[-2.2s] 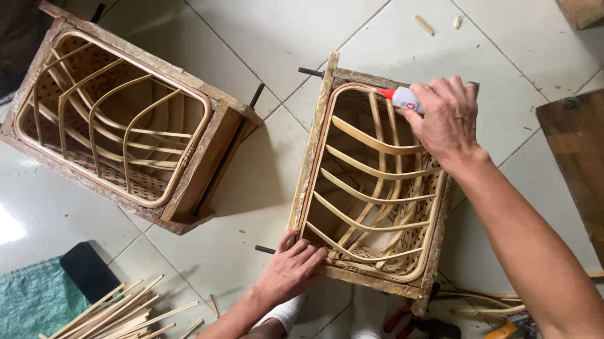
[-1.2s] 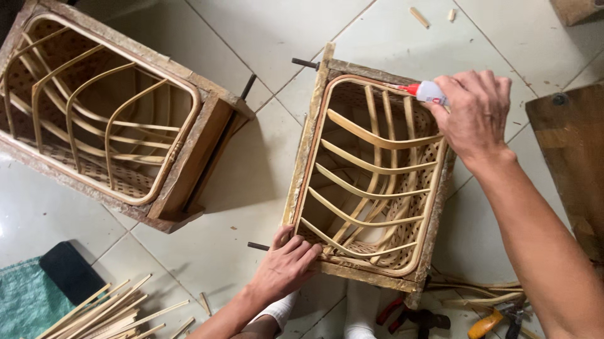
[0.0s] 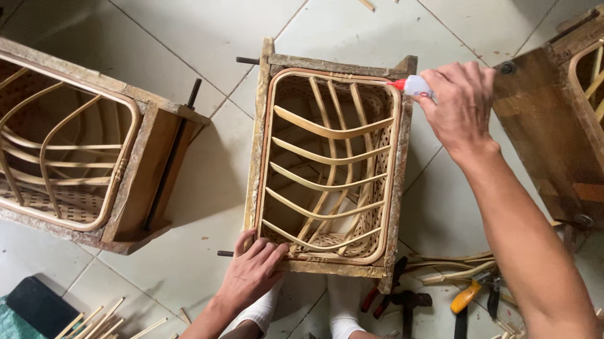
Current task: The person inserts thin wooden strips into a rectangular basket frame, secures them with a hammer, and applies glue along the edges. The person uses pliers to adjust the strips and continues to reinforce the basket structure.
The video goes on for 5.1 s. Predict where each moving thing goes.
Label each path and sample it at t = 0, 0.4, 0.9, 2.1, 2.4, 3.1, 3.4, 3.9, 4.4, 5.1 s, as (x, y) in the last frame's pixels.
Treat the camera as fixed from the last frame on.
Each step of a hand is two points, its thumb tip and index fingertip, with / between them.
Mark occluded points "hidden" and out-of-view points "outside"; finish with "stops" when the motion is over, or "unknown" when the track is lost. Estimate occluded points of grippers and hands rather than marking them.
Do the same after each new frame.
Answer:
small white glue bottle with red nozzle: (414, 87) (427, 105) (402, 155) (392, 223) (391, 227) (384, 288) (390, 300) (400, 285) (399, 285) (364, 285)
left hand: (282, 273)/(286, 244) (282, 270)/(286, 244) (283, 268)/(285, 243) (283, 271)/(284, 248) (283, 273)/(284, 250) (282, 278)/(284, 256) (285, 281)/(281, 254) (266, 260)/(249, 232) stops
right hand: (414, 96)/(425, 84) (415, 118)/(429, 111) (400, 151)/(398, 162) (389, 221)/(387, 230) (388, 227)/(388, 238) (381, 285)/(381, 296) (384, 303)/(385, 300) (404, 298)/(407, 275) (403, 298)/(403, 274) (370, 297)/(369, 276)

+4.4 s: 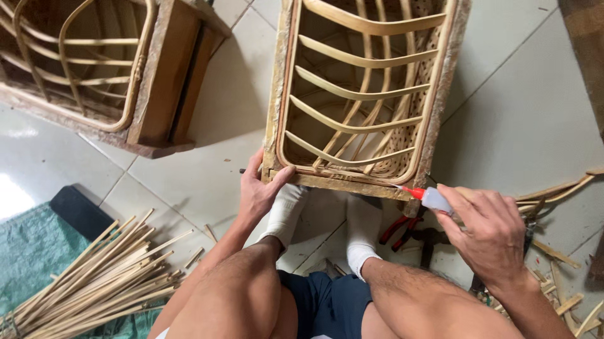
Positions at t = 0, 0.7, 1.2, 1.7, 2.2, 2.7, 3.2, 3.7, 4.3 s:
small white glue bottle with red nozzle: (433, 199) (394, 195) (375, 192) (360, 190) (333, 189) (319, 189) (301, 123) (271, 113) (280, 61)
left hand: (290, 170)/(272, 144) (291, 172)/(271, 145) (290, 173)/(269, 146) (278, 168)/(267, 146) (268, 166)/(265, 147) (266, 165)/(263, 146) (265, 164)/(263, 145) stops
right hand: (436, 213)/(440, 185) (399, 209)/(402, 184) (381, 207)/(381, 180) (366, 204)/(365, 178) (340, 203)/(338, 177) (324, 200)/(326, 179) (314, 121)/(301, 102) (281, 104)/(264, 93) (285, 44)/(272, 40)

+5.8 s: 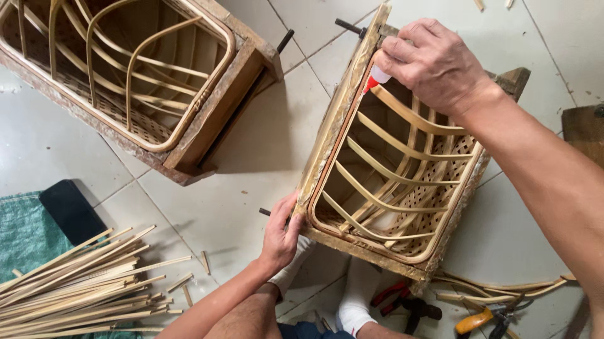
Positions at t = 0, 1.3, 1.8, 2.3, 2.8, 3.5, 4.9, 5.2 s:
small white glue bottle with red nozzle: (380, 73) (432, 16) (452, 58) (449, 57) (479, 71) (511, 87) (502, 152) (503, 153)
right hand: (392, 58)/(385, 54) (444, 7)/(444, 4) (452, 73)/(464, 51) (455, 66)/(464, 53) (481, 85)/(494, 67) (513, 100)/(526, 86) (511, 149)/(491, 157) (510, 150)/(497, 156)

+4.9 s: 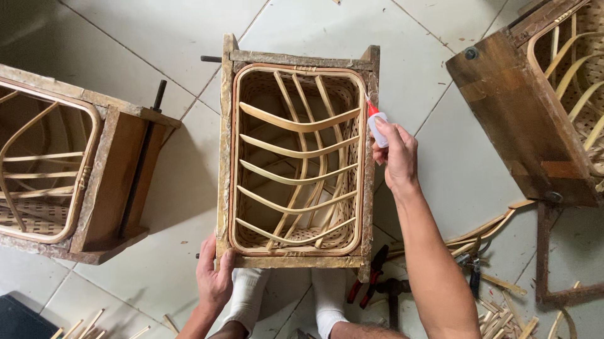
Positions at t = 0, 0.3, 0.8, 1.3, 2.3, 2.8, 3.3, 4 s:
small white glue bottle with red nozzle: (379, 127) (380, 128) (382, 81) (381, 169) (370, 218) (367, 234) (365, 262) (377, 293)
right hand: (383, 122)/(376, 134) (380, 124)/(379, 131) (383, 93)/(391, 74) (378, 169)/(377, 171) (373, 218)/(370, 225) (370, 233)/(367, 240) (367, 262)/(365, 268) (369, 303)/(376, 285)

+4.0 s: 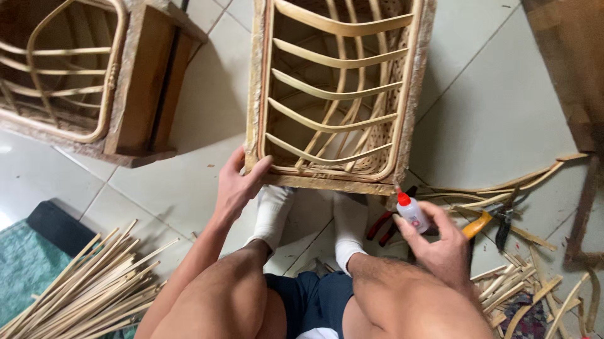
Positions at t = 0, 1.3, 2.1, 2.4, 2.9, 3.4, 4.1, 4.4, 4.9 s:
small white glue bottle with red nozzle: (412, 212) (392, 199) (350, 190) (342, 187) (314, 184) (306, 179) (244, 126) (241, 92) (238, 56)
left hand: (268, 163)/(256, 146) (271, 164)/(254, 140) (237, 154)/(250, 144) (232, 155)/(247, 146) (228, 156)/(245, 147) (227, 156)/(244, 147) (224, 152)/(243, 145) stops
right hand: (402, 221)/(411, 205) (396, 212)/(398, 187) (358, 205)/(353, 178) (351, 202)/(345, 175) (325, 201)/(316, 173) (315, 190)/(308, 163) (253, 117)/(237, 109) (243, 78)/(232, 76) (240, 41)/(231, 41)

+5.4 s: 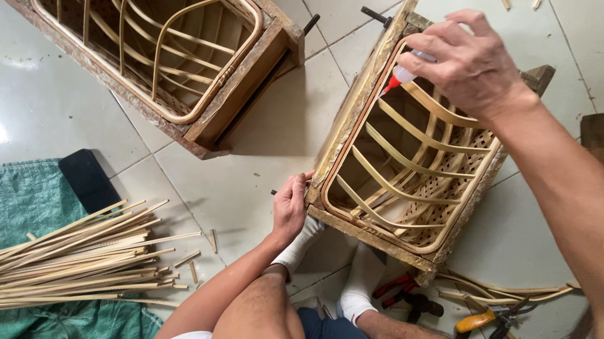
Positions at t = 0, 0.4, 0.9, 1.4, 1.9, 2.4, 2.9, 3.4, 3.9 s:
small white glue bottle with red nozzle: (406, 72) (404, 64) (459, 27) (446, 18) (490, 55) (522, 62) (538, 77) (552, 89) (555, 141)
left hand: (301, 178)/(314, 173) (304, 178)/(316, 173) (309, 182)/(318, 174) (309, 181)/(318, 172) (311, 180)/(319, 171) (310, 179)/(318, 170) stops
right hand: (416, 54)/(407, 56) (417, 48)/(407, 47) (474, 13)/(469, 13) (469, 1)/(460, 3) (486, 70)/(501, 50) (517, 75)/(534, 56) (534, 88)/(549, 72) (550, 96)/(565, 87) (546, 152)/(544, 148)

